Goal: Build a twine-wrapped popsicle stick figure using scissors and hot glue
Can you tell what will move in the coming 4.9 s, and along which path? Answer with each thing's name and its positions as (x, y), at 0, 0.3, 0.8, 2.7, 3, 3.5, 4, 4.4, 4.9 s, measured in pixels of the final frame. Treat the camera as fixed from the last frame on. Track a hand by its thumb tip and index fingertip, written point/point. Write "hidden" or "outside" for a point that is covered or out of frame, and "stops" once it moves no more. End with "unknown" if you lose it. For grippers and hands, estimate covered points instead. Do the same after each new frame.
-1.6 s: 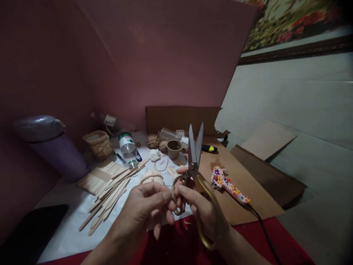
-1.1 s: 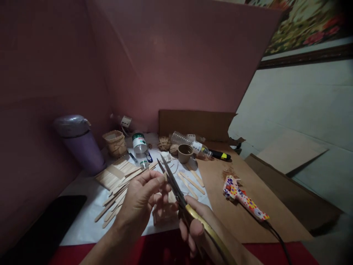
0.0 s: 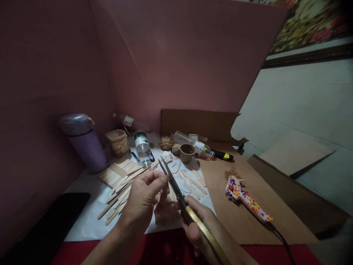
gold-handled scissors: (183, 203) (183, 201) (184, 202) hidden (191, 210) (219, 224) (219, 223) (216, 223) (211, 221)
small cut popsicle stick piece: (167, 177) (168, 177) (169, 176) (170, 177) (178, 183) (206, 192) (208, 193) (204, 193) (201, 204)
left hand: (170, 174)/(165, 184) (168, 172)/(166, 179) (171, 175)/(170, 189) (174, 177)/(172, 192) (181, 181)/(180, 196) (210, 190)/(207, 207) (212, 192)/(209, 211) (208, 192)/(204, 210) (204, 197)/(200, 216)

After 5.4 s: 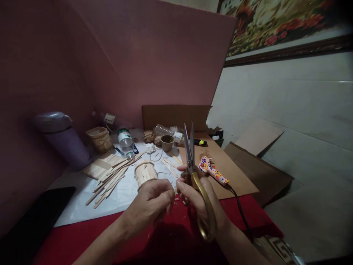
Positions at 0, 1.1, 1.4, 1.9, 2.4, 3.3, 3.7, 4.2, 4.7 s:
gold-handled scissors: (192, 172) (198, 182) (195, 179) (192, 180) (188, 179) (190, 181) (174, 196) (172, 199) (172, 199)
small cut popsicle stick piece: hidden (176, 197) (174, 197) (170, 197) (167, 188) (170, 194) (161, 183) (159, 176) (159, 176)
left hand: (176, 189)/(170, 206) (174, 194)/(177, 200) (174, 203)/(186, 198) (173, 195)/(170, 203) (167, 187)/(166, 192) (171, 192)/(168, 200) (163, 181)/(159, 188) (162, 177)/(158, 181) (161, 176)/(158, 181)
right hand: (178, 181)/(180, 170) (180, 189)/(187, 179) (180, 188)/(185, 175) (170, 189)/(180, 174) (168, 187)/(176, 173) (172, 192)/(176, 177) (178, 214)/(165, 203) (178, 218)/(165, 210) (176, 216)/(166, 212)

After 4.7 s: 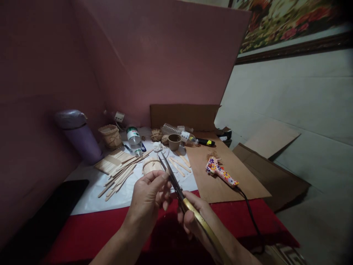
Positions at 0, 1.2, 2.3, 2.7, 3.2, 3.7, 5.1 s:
gold-handled scissors: (181, 196) (182, 196) (184, 196) (183, 195) (185, 197) (187, 197) (190, 196)
small cut popsicle stick piece: (168, 173) (169, 174) (171, 174) (171, 174) (173, 175) (175, 175) (177, 176)
left hand: (170, 173)/(167, 178) (172, 173)/(168, 181) (174, 172)/(171, 180) (173, 171)/(170, 178) (177, 175)/(171, 185) (178, 174)/(173, 184) (181, 176)/(174, 186)
right hand: (186, 213)/(174, 208) (193, 215)/(175, 210) (187, 218)/(174, 206) (181, 218)/(172, 201) (190, 222)/(180, 211) (182, 222)/(175, 201) (195, 217)/(182, 207)

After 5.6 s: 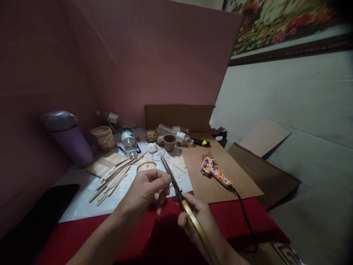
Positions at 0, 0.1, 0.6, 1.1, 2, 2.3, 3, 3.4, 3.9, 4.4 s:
gold-handled scissors: (180, 197) (182, 193) (176, 172) (169, 166) stops
small cut popsicle stick piece: (169, 177) (169, 177) (159, 177) (150, 189) (150, 179) (147, 180) (149, 181) (140, 173) (141, 162) (145, 164)
twine-wrapped popsicle stick barrel figure: (147, 167) (147, 167) (147, 167) (147, 167) (147, 167) (147, 167) (147, 167) (147, 167) (150, 181) (149, 179)
left hand: (174, 176)/(167, 187) (172, 176)/(166, 187) (162, 176)/(157, 184) (152, 190)/(149, 200) (148, 179)/(147, 185) (148, 180)/(149, 190) (149, 179)/(151, 187) (141, 170)/(140, 178) (143, 163)/(143, 164) (146, 164)/(143, 166)
right hand: (174, 216)/(171, 203) (176, 201)/(173, 198) (179, 178)/(178, 173) (157, 193)/(149, 187) (152, 171)/(150, 176) (147, 178)/(148, 184) (154, 181)/(147, 184) (157, 176)/(156, 164) (153, 203)/(149, 159) (154, 195)/(149, 162)

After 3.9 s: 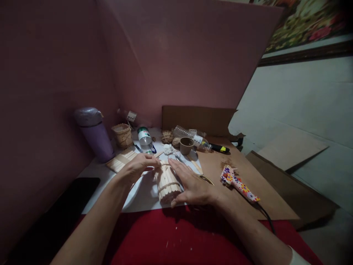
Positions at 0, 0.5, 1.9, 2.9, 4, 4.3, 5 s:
small cut popsicle stick piece: (161, 163) (164, 165) (164, 168) (166, 171) (169, 168) stops
twine-wrapped popsicle stick barrel figure: (168, 183) (167, 180) (165, 179) (164, 177) (166, 176) stops
left hand: (163, 164)/(162, 165) (164, 166)/(161, 167) (166, 168)/(160, 163) (165, 166)/(161, 160) (168, 168)/(162, 157) stops
right hand: (171, 208)/(167, 160) (171, 198)/(168, 164) (171, 197)/(167, 164) (169, 209)/(167, 175) (181, 191)/(171, 170) (177, 195)/(168, 174) (180, 189)/(170, 171)

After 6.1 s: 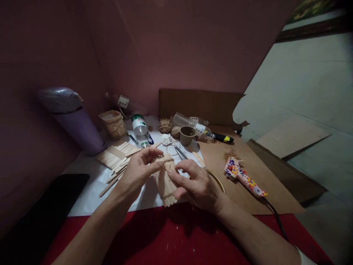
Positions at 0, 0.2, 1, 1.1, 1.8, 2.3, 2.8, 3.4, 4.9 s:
right hand: (175, 198)/(167, 174) (175, 199)/(167, 175) (183, 175)/(173, 169) (184, 175)/(173, 169) (183, 184)/(170, 170) (186, 182)/(172, 168) (178, 193)/(167, 173) (179, 191)/(168, 172) (175, 197)/(167, 172)

